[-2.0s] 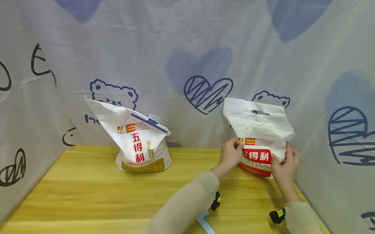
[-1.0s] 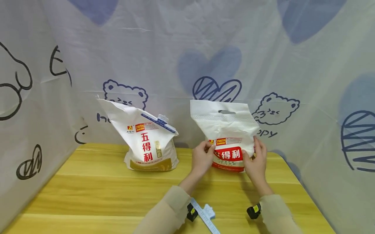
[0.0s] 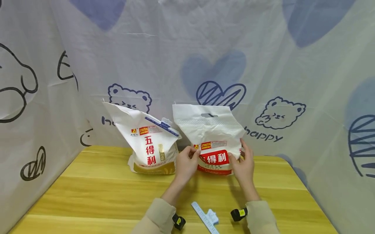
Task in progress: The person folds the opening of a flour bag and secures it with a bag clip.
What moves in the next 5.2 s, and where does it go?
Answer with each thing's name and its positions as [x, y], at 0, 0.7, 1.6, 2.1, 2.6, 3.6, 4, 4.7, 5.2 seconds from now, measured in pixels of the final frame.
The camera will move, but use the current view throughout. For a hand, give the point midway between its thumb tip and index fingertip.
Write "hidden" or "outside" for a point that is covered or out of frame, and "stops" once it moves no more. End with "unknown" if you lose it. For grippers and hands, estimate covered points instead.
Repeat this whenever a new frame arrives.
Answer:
left hand: [197, 150] [197, 145] [211, 112] [219, 106] [221, 108] [215, 118] [213, 120] [209, 123] [216, 126]
right hand: [231, 145] [242, 136] [243, 134] [243, 135] [242, 135] [238, 138] [237, 140] [235, 139] [236, 137]

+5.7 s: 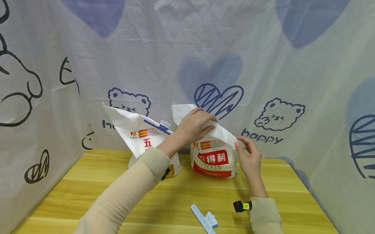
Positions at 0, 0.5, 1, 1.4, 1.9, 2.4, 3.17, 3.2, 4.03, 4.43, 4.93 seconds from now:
right hand: [234, 139] [234, 139] [234, 140] [233, 140] [236, 143] [227, 159] [207, 198] [206, 199] [205, 211] [205, 210] [205, 203]

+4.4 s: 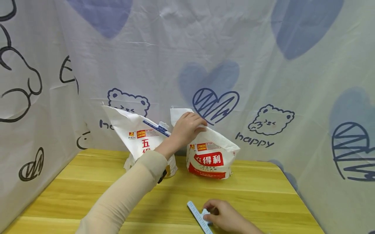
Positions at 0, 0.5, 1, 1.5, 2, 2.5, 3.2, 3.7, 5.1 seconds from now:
light blue bag clip: [201, 218] [202, 214] [202, 208] [204, 193] [207, 178] [213, 162] [223, 140] [228, 130] [220, 133]
right hand: [201, 209] [201, 203] [202, 197] [204, 186] [207, 173] [214, 160] [224, 142] [230, 133] [223, 135]

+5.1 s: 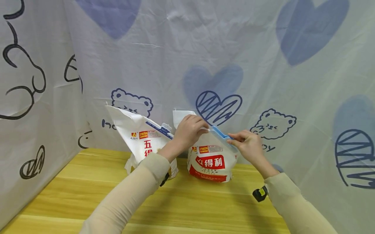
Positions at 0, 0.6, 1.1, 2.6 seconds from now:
left hand: [206, 129] [206, 129] [207, 129] [187, 129]

